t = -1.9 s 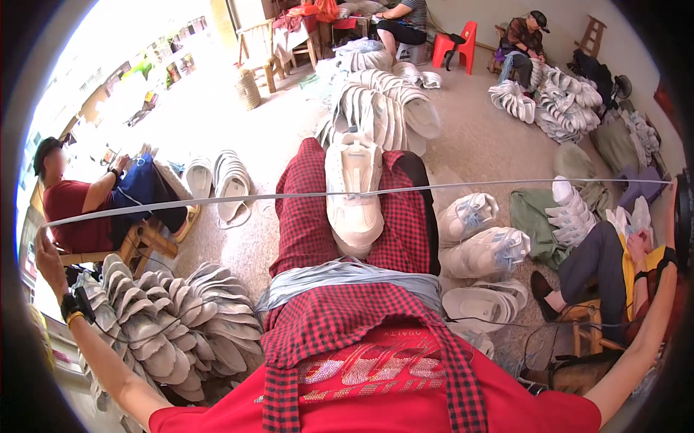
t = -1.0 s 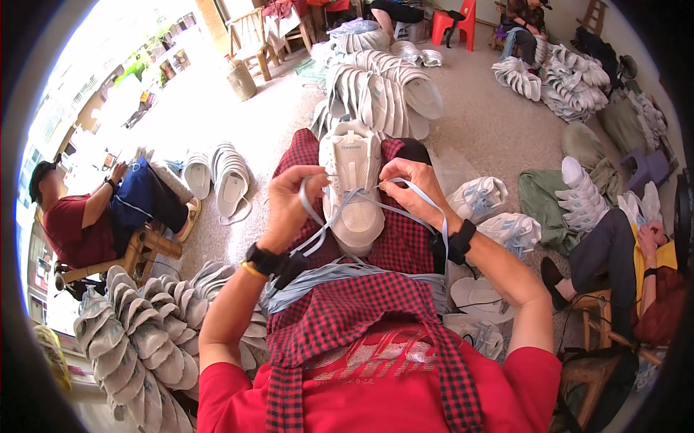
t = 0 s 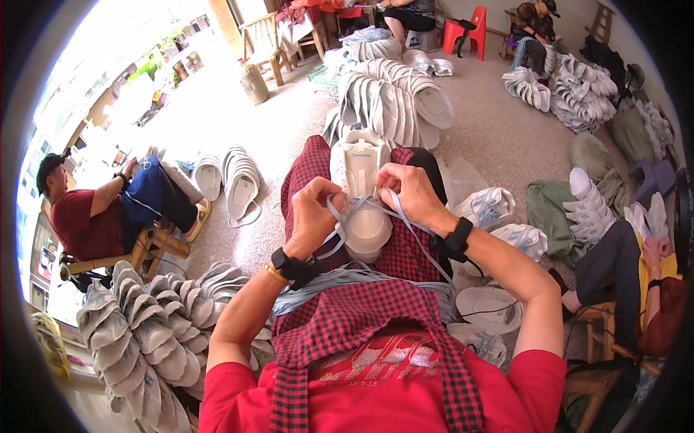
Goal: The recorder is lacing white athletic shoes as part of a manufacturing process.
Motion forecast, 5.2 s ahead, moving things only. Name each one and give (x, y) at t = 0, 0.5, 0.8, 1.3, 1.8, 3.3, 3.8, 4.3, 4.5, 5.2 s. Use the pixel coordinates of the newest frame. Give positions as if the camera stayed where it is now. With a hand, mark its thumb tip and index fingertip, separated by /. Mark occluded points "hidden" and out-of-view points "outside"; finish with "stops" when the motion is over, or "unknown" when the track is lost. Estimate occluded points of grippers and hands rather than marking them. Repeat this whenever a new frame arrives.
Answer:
left hand: (342, 194)/(338, 191) (343, 199)/(347, 190) (332, 194)/(341, 194) (347, 193)/(342, 191) (372, 165)/(371, 165) (347, 110)/(360, 110) (210, 176)/(202, 168) (342, 223)/(340, 217) (326, 201)/(323, 209) (350, 213)/(343, 189)
right hand: (384, 191)/(384, 184) (382, 190)/(379, 182) (394, 191)/(385, 194) (375, 174)/(379, 176) (375, 149)/(368, 161) (359, 172)/(359, 176) (510, 147)/(507, 151) (391, 199)/(386, 192) (417, 210)/(404, 205) (480, 138)/(492, 147)

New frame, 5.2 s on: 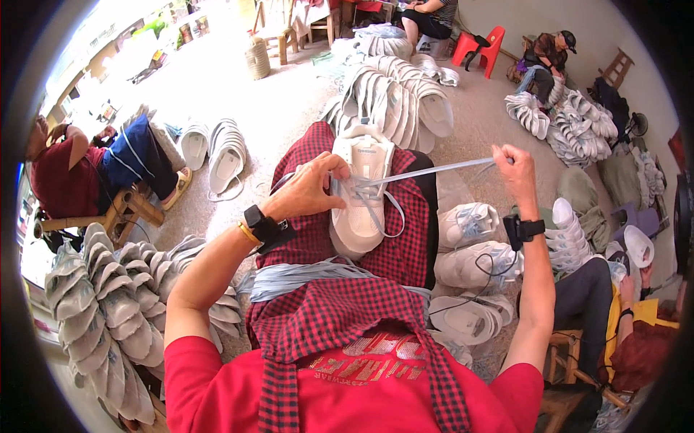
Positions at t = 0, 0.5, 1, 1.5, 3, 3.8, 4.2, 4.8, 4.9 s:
light blue shoelace: (362, 186) (361, 189) (366, 188) (365, 188) (359, 188) (360, 205) (380, 268) (359, 195) (358, 195)
left hand: (344, 206)/(340, 180) (332, 175)/(330, 169) (332, 176)/(331, 174) (288, 159)/(285, 161) (314, 179)/(317, 179) (66, 172)/(67, 164) (32, 217)/(31, 208) (303, 165)/(310, 153) (329, 172)/(333, 165)
right hand: (483, 154)/(492, 165) (394, 238)/(396, 225) (415, 196)/(418, 193) (409, 187)/(407, 181) (411, 180)/(410, 177) (652, 190)/(652, 181) (674, 226)/(678, 213) (392, 182)/(398, 178) (392, 184)/(399, 179)

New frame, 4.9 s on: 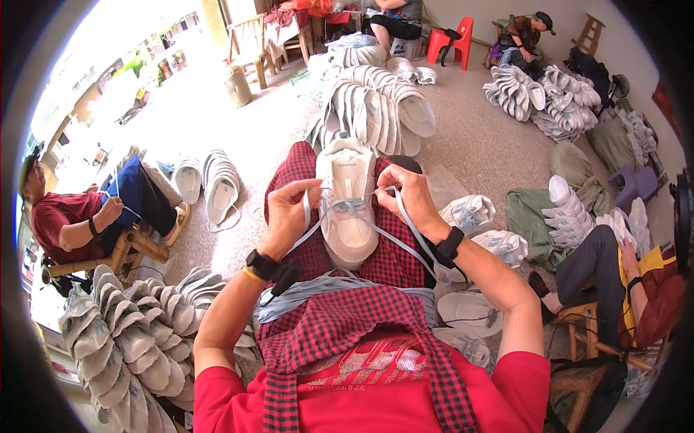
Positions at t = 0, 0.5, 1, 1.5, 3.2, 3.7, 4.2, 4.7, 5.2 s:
light blue shoelace: (348, 207) (348, 207) (349, 206) (349, 208) (332, 212) (340, 199) (362, 195) (344, 210) (350, 199)
white athletic shoe: (347, 202) (348, 203) (348, 201) (348, 204) (320, 213) (321, 201) (347, 213) (355, 217) (354, 207)
left hand: (316, 189)/(319, 182) (325, 195)/(326, 191) (324, 197)/(325, 193) (326, 198)/(324, 193) (297, 203)/(315, 201) (321, 192)/(315, 191) (366, 158)/(371, 165) (350, 142)/(363, 150) (216, 167)/(213, 155)
right hand: (379, 191)/(385, 186) (379, 192)/(385, 187) (376, 195)/(377, 190) (371, 193)/(374, 189) (337, 194)/(334, 191) (338, 132)/(338, 143) (373, 138)/(367, 140) (355, 179)/(352, 186) (470, 184)/(470, 192)

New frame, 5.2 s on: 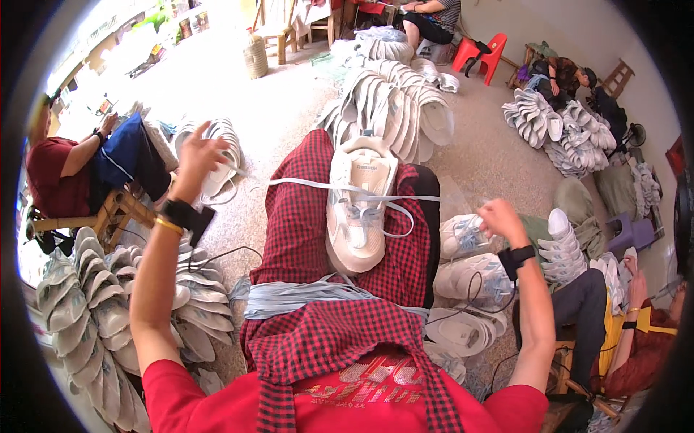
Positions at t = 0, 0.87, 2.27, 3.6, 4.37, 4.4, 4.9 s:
left hand: (220, 141)/(220, 127) (325, 193)/(328, 190) (338, 196)/(338, 188) (356, 215)/(357, 209) (342, 216)/(341, 212) (342, 220)/(341, 217) (330, 194)/(331, 186)
right hand: (480, 205)/(479, 213) (390, 190)/(401, 195) (403, 220)/(395, 211) (400, 195)/(392, 183) (400, 197)/(393, 184) (400, 198)/(393, 184) (387, 200)/(387, 195)

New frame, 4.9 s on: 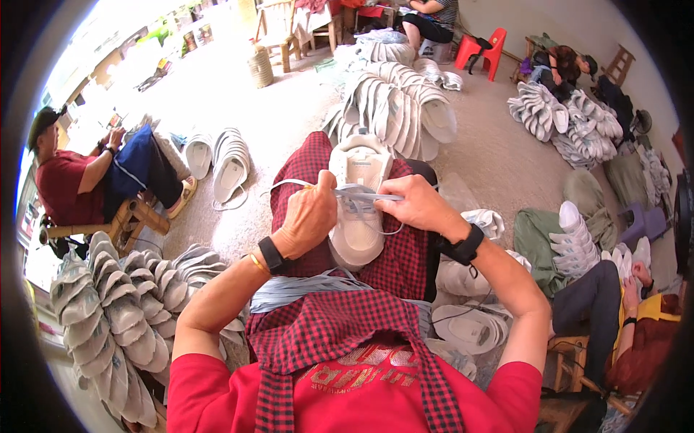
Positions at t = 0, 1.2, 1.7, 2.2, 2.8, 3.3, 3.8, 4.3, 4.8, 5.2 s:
left hand: (329, 194)/(329, 185) (331, 181)/(327, 181) (334, 191)/(335, 180) (340, 200)/(336, 189) (347, 206)/(347, 197) (351, 198)/(341, 192) (324, 198)/(327, 186) (319, 180)/(312, 185) (295, 180)/(293, 161) (328, 191)/(332, 165)
right hand: (383, 196)/(383, 191) (414, 214)/(401, 207) (390, 204)/(400, 201) (359, 197)/(361, 192) (380, 185)/(382, 181) (412, 175)/(418, 181) (409, 228)/(400, 220) (400, 216)/(407, 201) (423, 175)/(426, 159) (419, 169)/(418, 152)

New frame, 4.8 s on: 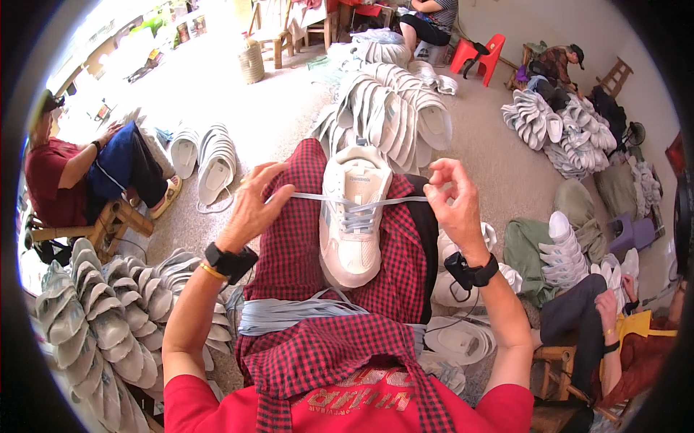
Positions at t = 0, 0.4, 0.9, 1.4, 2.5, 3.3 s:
left hand: (289, 188)/(286, 167) (324, 202)/(329, 175) (329, 212)/(331, 181) (346, 159)/(345, 128) (372, 123)/(365, 112) (368, 140)/(361, 139)
right hand: (426, 190)/(430, 173) (421, 182)/(422, 164) (395, 202)/(396, 186) (406, 150)/(408, 145) (404, 120)/(407, 117) (387, 135)/(394, 135)

